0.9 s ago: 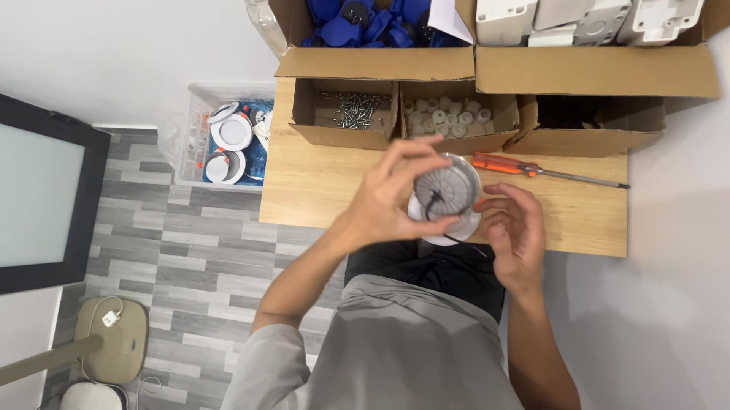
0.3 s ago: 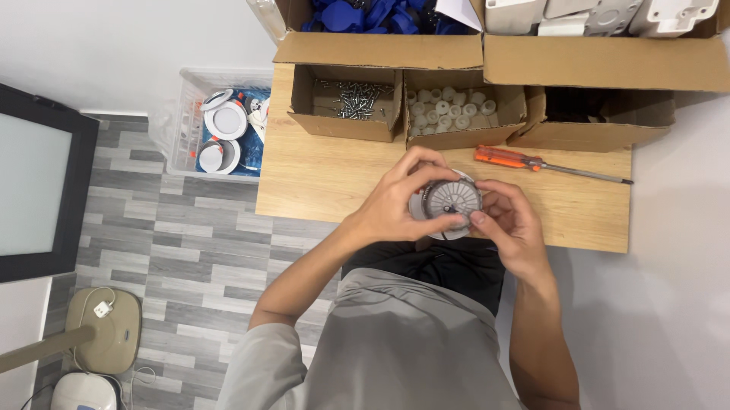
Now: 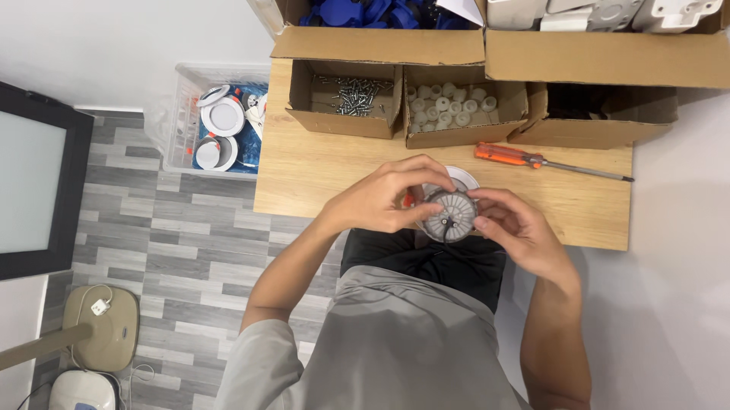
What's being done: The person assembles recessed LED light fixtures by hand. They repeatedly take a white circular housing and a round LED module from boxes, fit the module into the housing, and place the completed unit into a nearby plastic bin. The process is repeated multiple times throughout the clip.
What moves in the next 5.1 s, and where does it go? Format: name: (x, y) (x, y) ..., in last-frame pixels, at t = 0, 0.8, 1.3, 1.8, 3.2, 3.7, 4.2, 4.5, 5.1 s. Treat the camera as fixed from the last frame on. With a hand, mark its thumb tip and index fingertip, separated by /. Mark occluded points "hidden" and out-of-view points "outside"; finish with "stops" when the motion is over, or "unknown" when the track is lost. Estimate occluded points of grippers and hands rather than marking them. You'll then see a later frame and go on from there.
grey finned LED module with black wire: (448, 215) (456, 201) stops
left hand: (439, 208)/(456, 189) (449, 200)/(461, 174) (442, 217)/(453, 178) (440, 217)/(450, 179) (448, 228)/(466, 184) (454, 229)/(463, 183) (455, 227)/(463, 176) (454, 227)/(467, 180) (464, 219)/(469, 182)
right hand: (481, 223)/(470, 193) (476, 207)/(473, 180) (470, 202)/(466, 178) (466, 202)/(461, 181) (461, 206)/(462, 187) (462, 203)/(459, 181) (463, 203)/(462, 183) (491, 190)/(478, 187) (563, 210)/(520, 204)

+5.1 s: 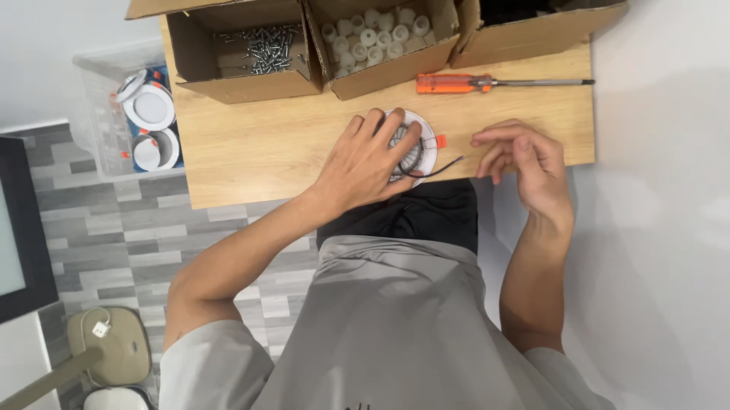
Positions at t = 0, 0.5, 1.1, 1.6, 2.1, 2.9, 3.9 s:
grey finned LED module with black wire: (403, 148) (409, 160) (426, 194) (427, 193) (427, 187) (340, 178) (147, 135)
white circular housing with orange clips: (405, 148) (418, 163) (443, 198) (442, 198) (442, 192) (341, 177) (147, 135)
left hand: (422, 168)/(419, 125) (429, 183)/(425, 138) (438, 208)/(442, 163) (448, 214)/(448, 161) (442, 222)/(439, 147) (293, 176)/(327, 165) (145, 143)/(152, 135)
right hand: (524, 135)/(480, 137) (532, 172)/(500, 148) (446, 245)/(465, 134) (463, 220)/(454, 122) (467, 210)/(449, 121) (446, 228)/(396, 140) (361, 198)/(360, 158)

